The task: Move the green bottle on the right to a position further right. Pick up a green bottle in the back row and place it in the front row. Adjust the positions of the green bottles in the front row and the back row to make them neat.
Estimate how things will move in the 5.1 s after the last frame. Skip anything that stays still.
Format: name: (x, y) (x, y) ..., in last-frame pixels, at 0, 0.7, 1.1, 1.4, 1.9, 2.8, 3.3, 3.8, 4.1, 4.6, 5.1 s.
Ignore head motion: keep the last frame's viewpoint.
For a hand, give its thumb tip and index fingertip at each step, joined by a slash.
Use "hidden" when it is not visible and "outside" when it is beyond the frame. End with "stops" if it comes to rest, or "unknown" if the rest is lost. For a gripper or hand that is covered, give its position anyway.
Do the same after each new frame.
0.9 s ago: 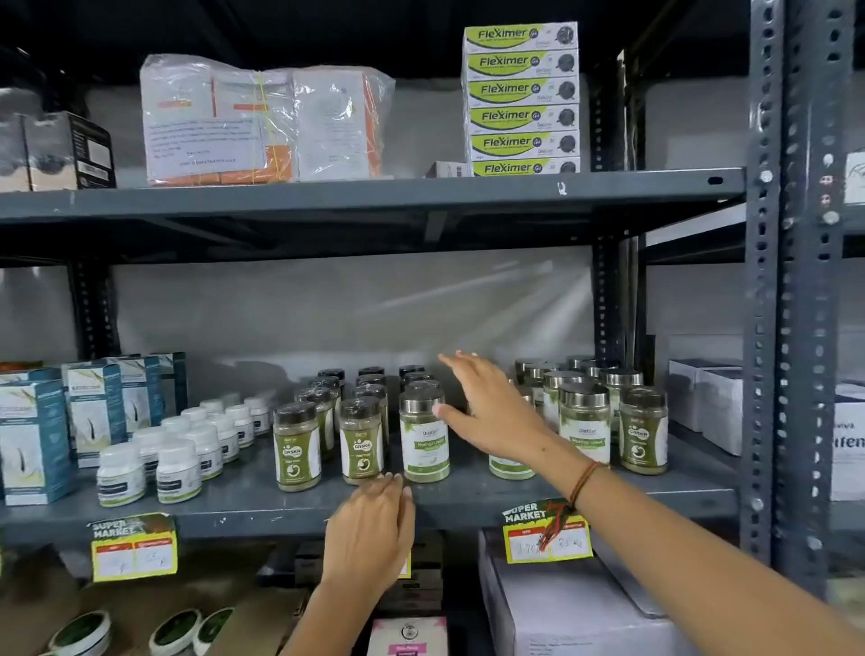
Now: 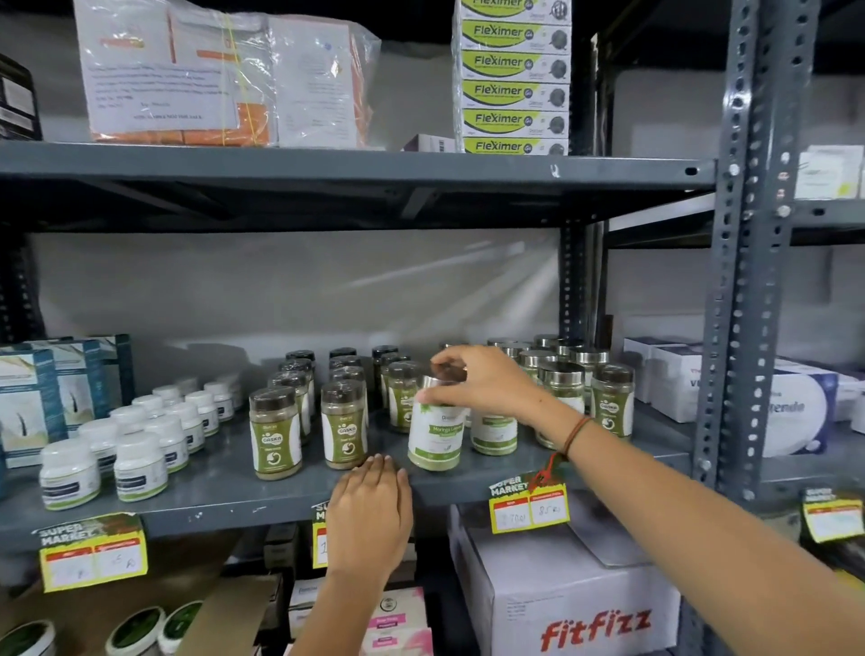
silver-lidded jar with white and green label: (438, 423) (661, 403) (671, 407) (669, 405) (661, 409) stops
dark-lidded jar with olive green label: (612, 403) (612, 403) (612, 403) (612, 403) (604, 399) (474, 326) (414, 413) stops
right hand: (416, 397)/(432, 364) (616, 380)/(644, 358) (623, 384)/(654, 369) (619, 384)/(663, 369) (600, 397)/(593, 359) (475, 326)/(468, 287) (413, 409)/(398, 375) (405, 406)/(396, 372) (413, 375)/(416, 336) (588, 355)/(601, 341) (637, 380)/(649, 370)

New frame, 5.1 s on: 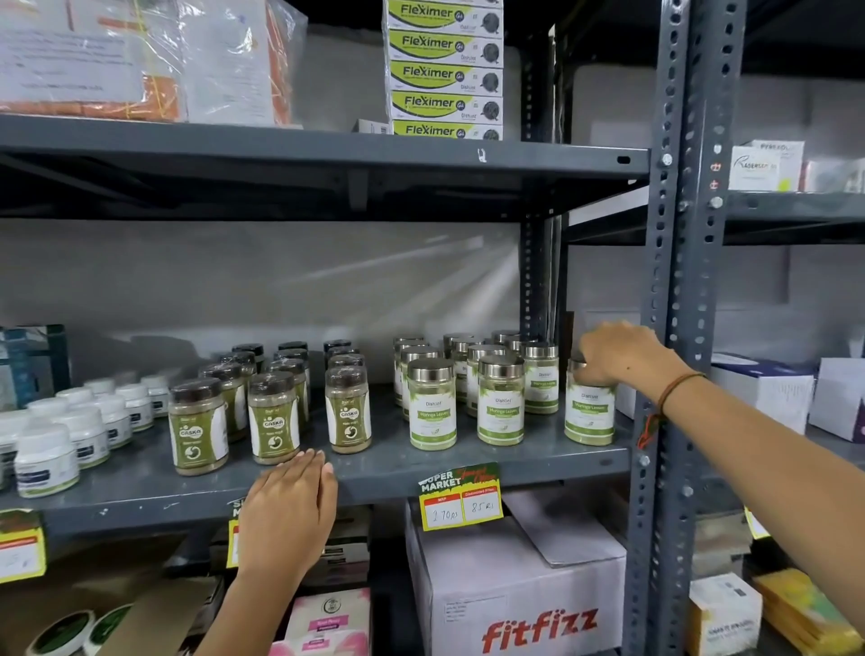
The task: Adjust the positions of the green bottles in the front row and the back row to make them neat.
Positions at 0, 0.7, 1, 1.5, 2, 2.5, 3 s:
silver-lidded jar with white and green label: (589, 402) (569, 396) stops
right hand: (575, 374)/(590, 364) (555, 380)/(559, 353) (492, 366)/(505, 341) (491, 385)/(487, 354) (367, 375)/(366, 333) (329, 401)/(334, 363) (332, 405)/(334, 355)

